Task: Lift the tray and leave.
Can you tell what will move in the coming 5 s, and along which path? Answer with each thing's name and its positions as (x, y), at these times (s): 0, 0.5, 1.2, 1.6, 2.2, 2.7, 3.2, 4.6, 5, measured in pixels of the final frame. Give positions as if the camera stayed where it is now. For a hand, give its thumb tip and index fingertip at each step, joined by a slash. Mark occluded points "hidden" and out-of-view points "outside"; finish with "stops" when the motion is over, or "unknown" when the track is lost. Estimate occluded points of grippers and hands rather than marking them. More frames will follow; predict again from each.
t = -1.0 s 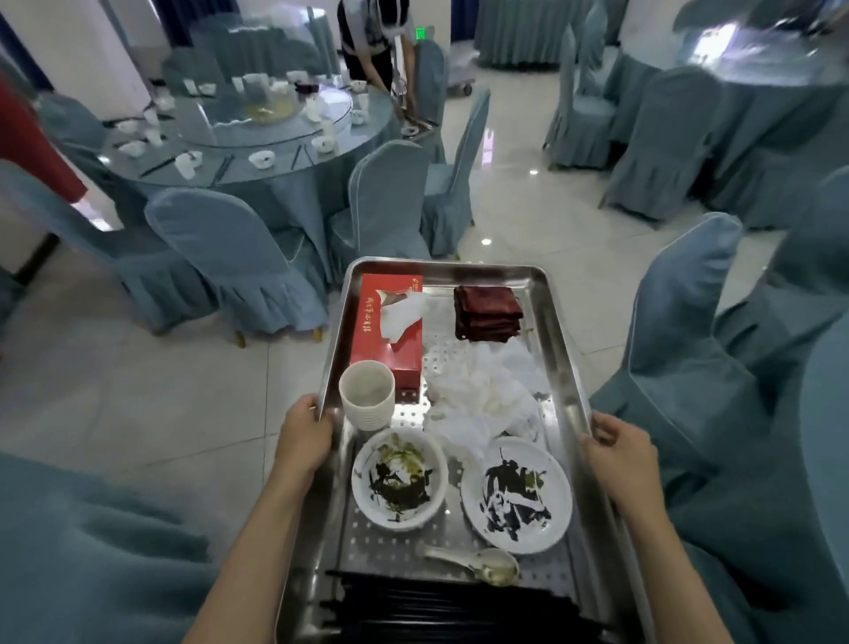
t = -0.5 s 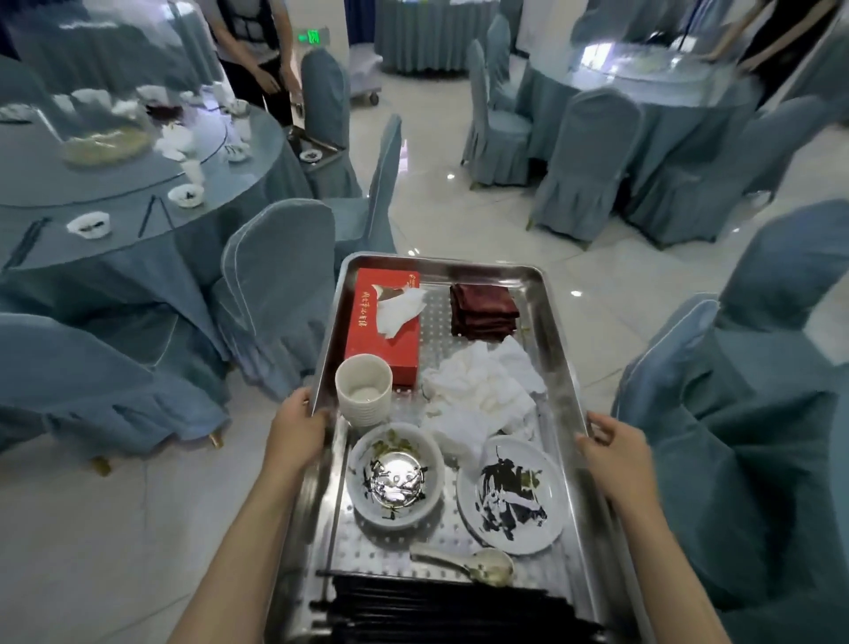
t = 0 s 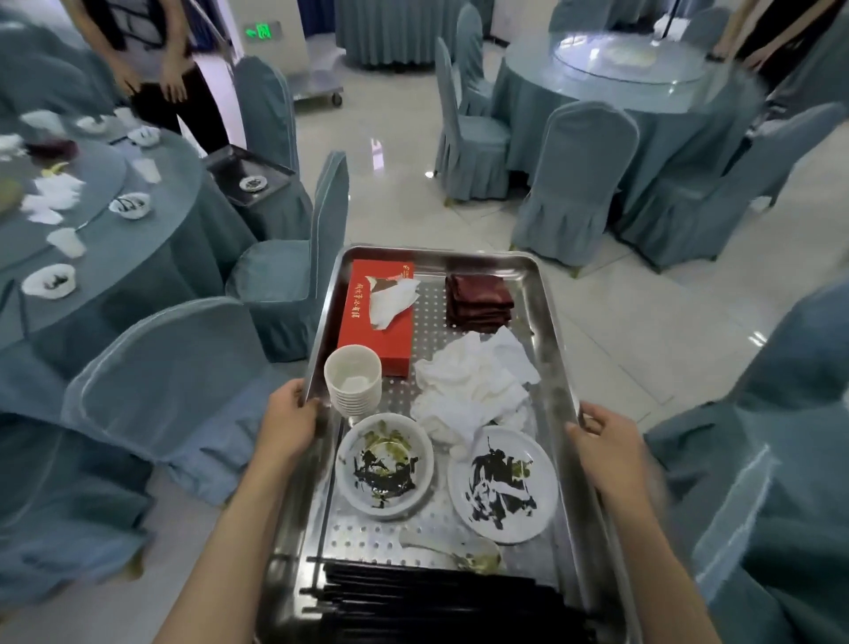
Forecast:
steel tray loaded with dirty tableware: (442, 417) (455, 223) (435, 109) (404, 72) (365, 35) (334, 15) (311, 3) outside (277, 21)
left hand: (318, 400)/(327, 394) (372, 227)/(376, 222) (382, 112)/(386, 106) (360, 77)/(361, 74) (328, 39)/(330, 34) (303, 19)/(303, 17) (284, 3)/(282, 4) outside (257, 21)/(256, 23)
right hand: (566, 426)/(575, 402) (530, 220)/(535, 211) (486, 106)/(487, 103) (446, 66)/(444, 64) (399, 29)/(401, 28) (363, 8)/(365, 7) outside outside (297, 18)/(298, 18)

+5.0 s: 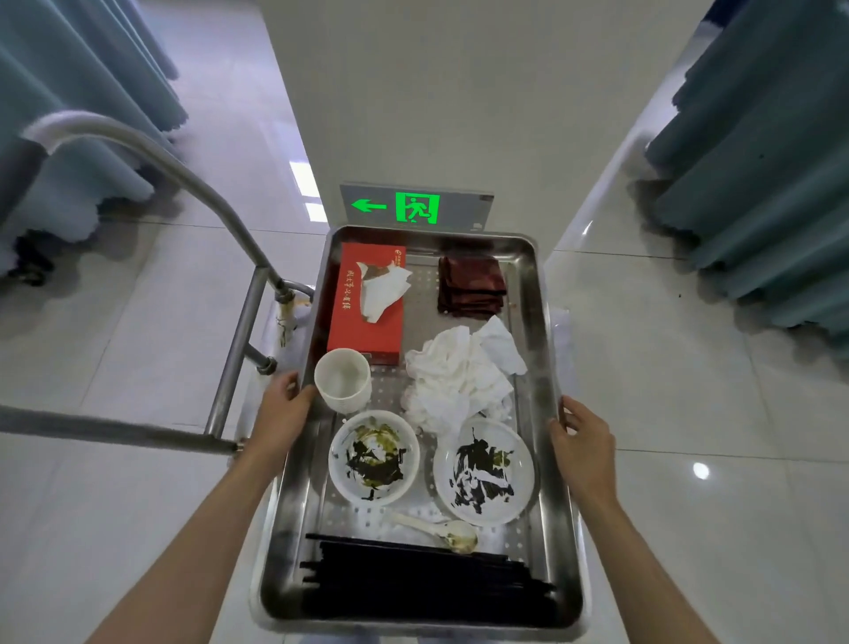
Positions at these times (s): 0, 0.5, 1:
steel tray loaded with dirty tableware: (426, 405) (426, 384) (427, 384)
left hand: (315, 385)/(314, 374) (359, 368)/(359, 362) (368, 379)/(367, 371)
right hand: (554, 421)/(558, 398) (497, 397)/(502, 386) (490, 398)/(493, 389)

